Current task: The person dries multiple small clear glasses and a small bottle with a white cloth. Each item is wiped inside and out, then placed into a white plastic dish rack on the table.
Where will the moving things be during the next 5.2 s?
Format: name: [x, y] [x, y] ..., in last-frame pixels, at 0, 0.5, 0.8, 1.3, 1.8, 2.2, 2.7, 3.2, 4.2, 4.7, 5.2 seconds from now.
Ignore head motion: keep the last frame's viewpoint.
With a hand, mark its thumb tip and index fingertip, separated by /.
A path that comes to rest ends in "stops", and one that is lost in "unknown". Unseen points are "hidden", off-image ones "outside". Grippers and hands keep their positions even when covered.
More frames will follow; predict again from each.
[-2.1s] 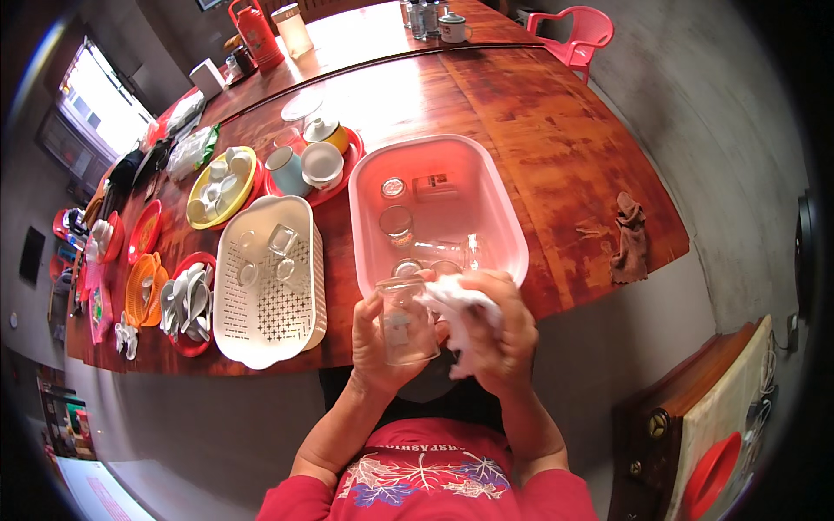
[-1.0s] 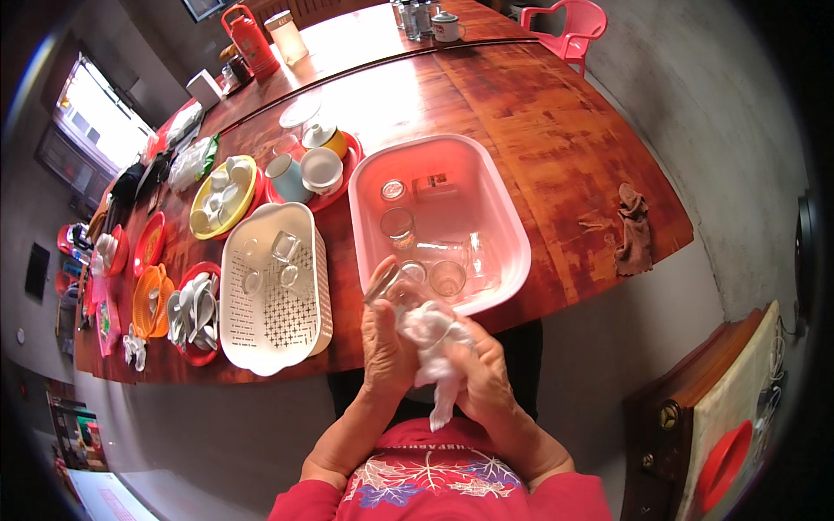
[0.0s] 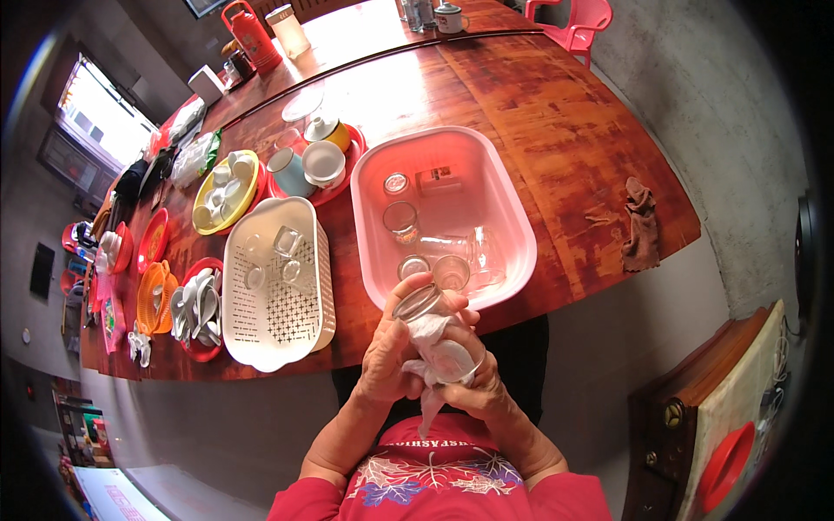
white cloth: [433, 357] [454, 350] [443, 287] [449, 318] [433, 368] [457, 359] [465, 355] [463, 359] [457, 362] [461, 365] [467, 365]
clear drinking glass: [437, 332] [383, 298] [393, 301] [393, 303] [324, 292] [267, 306] [276, 284] [278, 282] [276, 271] stops
left hand: [395, 324]/[428, 275] [332, 280]/[378, 266] [367, 292]/[390, 272] [341, 289]/[391, 267] [291, 291]/[327, 266] [271, 302]/[253, 292] [294, 292]/[268, 274] [296, 292]/[270, 272] [296, 285]/[266, 259] [298, 301]/[280, 253] [315, 282]/[307, 252]
right hand: [440, 393]/[426, 333] [455, 367]/[452, 342] [421, 335]/[441, 282] [443, 322]/[440, 289] [450, 374]/[419, 352] [476, 363]/[447, 344] [490, 362]/[461, 342] [484, 366]/[459, 345] [474, 371]/[452, 349] [477, 373]/[456, 351] [484, 374]/[463, 351]

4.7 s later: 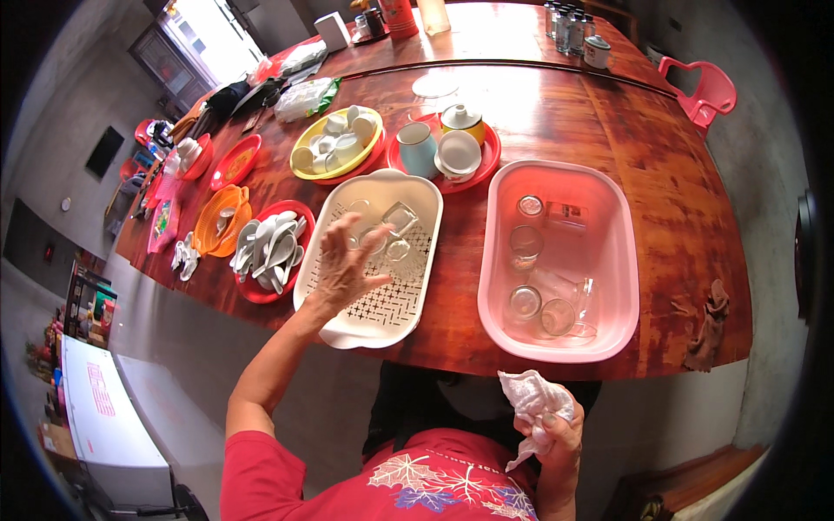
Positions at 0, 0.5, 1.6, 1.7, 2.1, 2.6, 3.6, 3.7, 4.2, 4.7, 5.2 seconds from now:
white cloth: [536, 406] [540, 408] [580, 420] [582, 420] [588, 420] [578, 426] [574, 429] [581, 426] [609, 269] [593, 294] [592, 308]
clear glass with printed logo: [525, 245] [525, 245] hidden hidden hidden [561, 198] [571, 228] [578, 232] [568, 266] [567, 298] [570, 305]
left hand: [385, 281]/[389, 229] [409, 268]/[415, 237] [526, 261]/[540, 240] [527, 260]/[534, 241] [507, 253]/[517, 237] [573, 184]/[566, 191] [552, 234]/[585, 208] [557, 238]/[591, 215] [577, 294]/[579, 244] [572, 314]/[585, 269] [577, 348]/[574, 278]
right hand: [550, 420]/[535, 391] [554, 422]/[540, 393] [589, 433]/[581, 404] [590, 434]/[583, 405] [598, 435]/[589, 405] [589, 441]/[580, 409] [583, 444]/[571, 417] [593, 442]/[584, 409] [586, 315]/[608, 281] [602, 268]/[594, 259] [589, 327]/[587, 294]

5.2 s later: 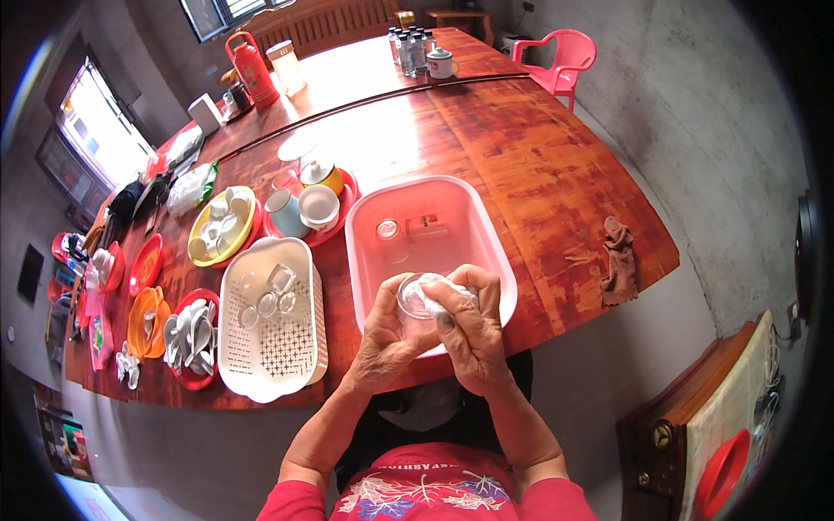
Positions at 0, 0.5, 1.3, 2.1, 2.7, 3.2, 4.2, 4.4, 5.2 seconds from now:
white cloth: [437, 294] [411, 325] [424, 356] [429, 307] [404, 329] [402, 313] [431, 353] [410, 350] [425, 373]
clear glass with printed logo: [418, 300] [411, 330] [398, 306] [401, 327] [385, 315] [378, 323] [380, 323] [378, 312] [374, 313]
left hand: [447, 333]/[424, 276] [438, 346]/[417, 300] [376, 308]/[401, 287] [371, 317]/[402, 296] [359, 318]/[393, 299] [347, 322]/[392, 295] [339, 306]/[385, 298] [334, 308]/[384, 294] [327, 313]/[372, 291]
right hand: [440, 312]/[427, 285] [422, 339]/[413, 314] [432, 373]/[433, 344] [424, 335]/[441, 296] [393, 359]/[379, 330] [393, 346]/[387, 315] [431, 374]/[423, 350] [414, 369]/[404, 346] [429, 360]/[407, 338]

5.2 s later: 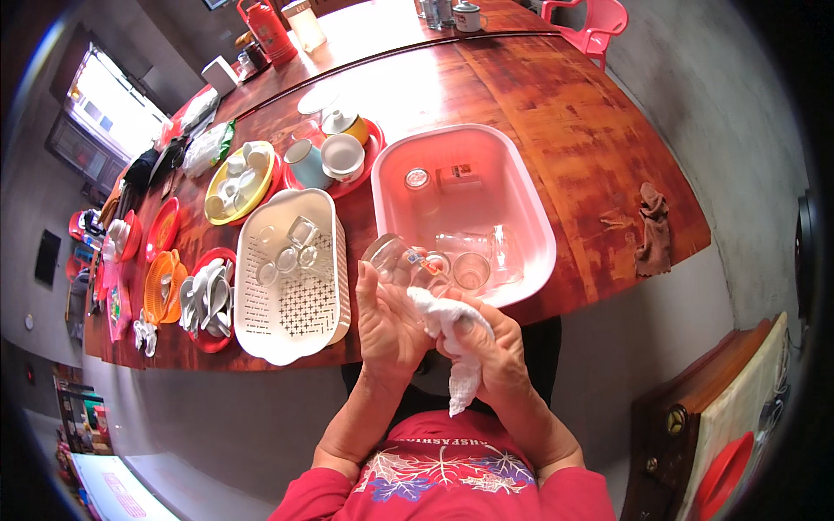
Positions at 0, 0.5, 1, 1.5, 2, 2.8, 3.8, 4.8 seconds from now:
white cloth: [456, 336] [423, 325] [421, 318] [423, 269] [419, 270] [417, 271] [430, 309] [463, 370]
clear glass with printed logo: [401, 268] [392, 277] [407, 279] [416, 308] [420, 315] [392, 297] [394, 316] [275, 295]
left hand: [350, 268]/[400, 245] [358, 278]/[394, 244] [387, 283]/[417, 265] [400, 296]/[419, 266] [389, 306]/[421, 265] [361, 274]/[427, 241] [354, 307]/[412, 258] [279, 291]/[267, 282]
right hand: [462, 322]/[438, 297] [434, 346]/[429, 317] [432, 352]/[426, 315] [434, 297]/[430, 258] [427, 294]/[421, 260] [425, 304]/[420, 258] [428, 317]/[424, 284] [477, 360]/[454, 362]

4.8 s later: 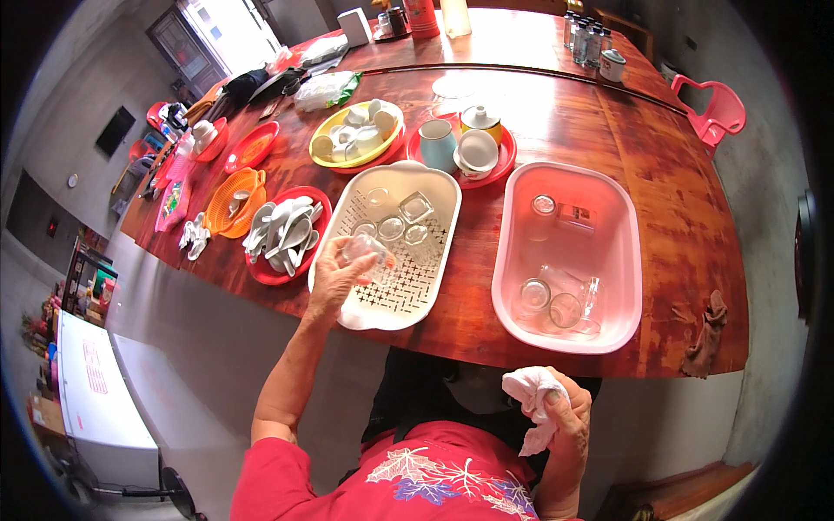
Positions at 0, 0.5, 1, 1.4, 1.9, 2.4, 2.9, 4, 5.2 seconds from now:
white cloth: [534, 397] [534, 399] [548, 408] [566, 416] [576, 422] [572, 423] [568, 427] [608, 287] [579, 301]
tall clear drinking glass: [563, 280] [563, 280] [563, 280] [563, 280] [552, 275] [587, 224] [578, 228] [579, 296] [553, 296]
left hand: [373, 255]/[361, 240] [362, 273]/[344, 251] [390, 267]/[366, 218] [544, 279]/[552, 255] [535, 287]/[546, 271] [563, 215]/[579, 204] [556, 228]/[578, 204] [571, 287]/[591, 275] [536, 279]/[554, 274]
right hand: [554, 392]/[526, 386] [550, 397]/[526, 384] [561, 405]/[540, 389] [577, 419]/[560, 400] [585, 421]/[571, 403] [587, 424]/[564, 404] [579, 427]/[563, 408] [615, 289]/[614, 265] [573, 312]/[586, 290]

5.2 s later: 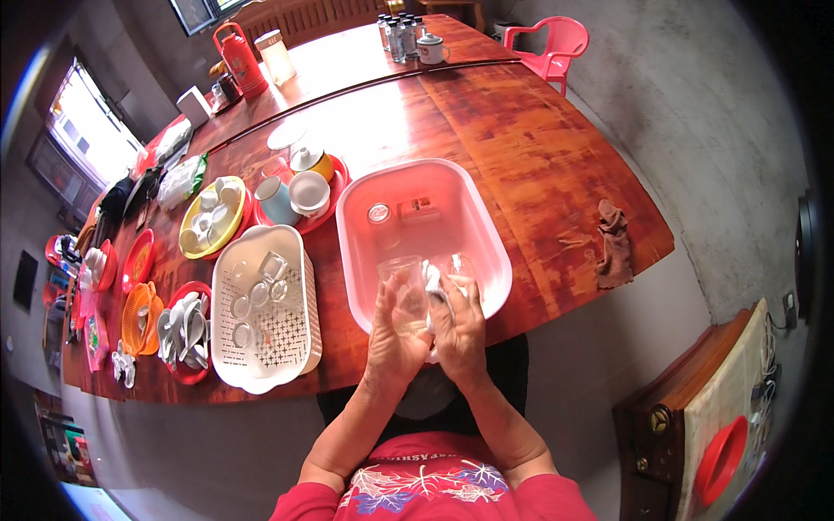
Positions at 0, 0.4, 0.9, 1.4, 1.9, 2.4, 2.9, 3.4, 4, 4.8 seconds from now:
white cloth: [434, 287] [421, 338] [458, 328] [434, 291] [429, 300] [416, 328] [431, 298] [407, 358] [453, 339] [424, 341]
tall clear drinking glass: [405, 294] [395, 288] [397, 301] [410, 317] [407, 316] [384, 300] [406, 323] [370, 299] [405, 332] [396, 339]
left hand: [381, 287]/[403, 273] [367, 282]/[404, 274] [364, 294]/[405, 281] [410, 313]/[412, 289] [387, 304]/[418, 283] [374, 295]/[386, 282] [390, 340]/[404, 290] [361, 308]/[364, 267] [431, 347]/[400, 307] [418, 359]/[389, 312]
right hand: [432, 299]/[437, 274] [416, 351]/[410, 332] [460, 339]/[458, 320] [432, 294]/[436, 272] [429, 311]/[439, 276] [408, 351]/[423, 313] [431, 286]/[417, 277] [411, 331]/[403, 321] [455, 350]/[439, 329] [447, 366]/[434, 348]

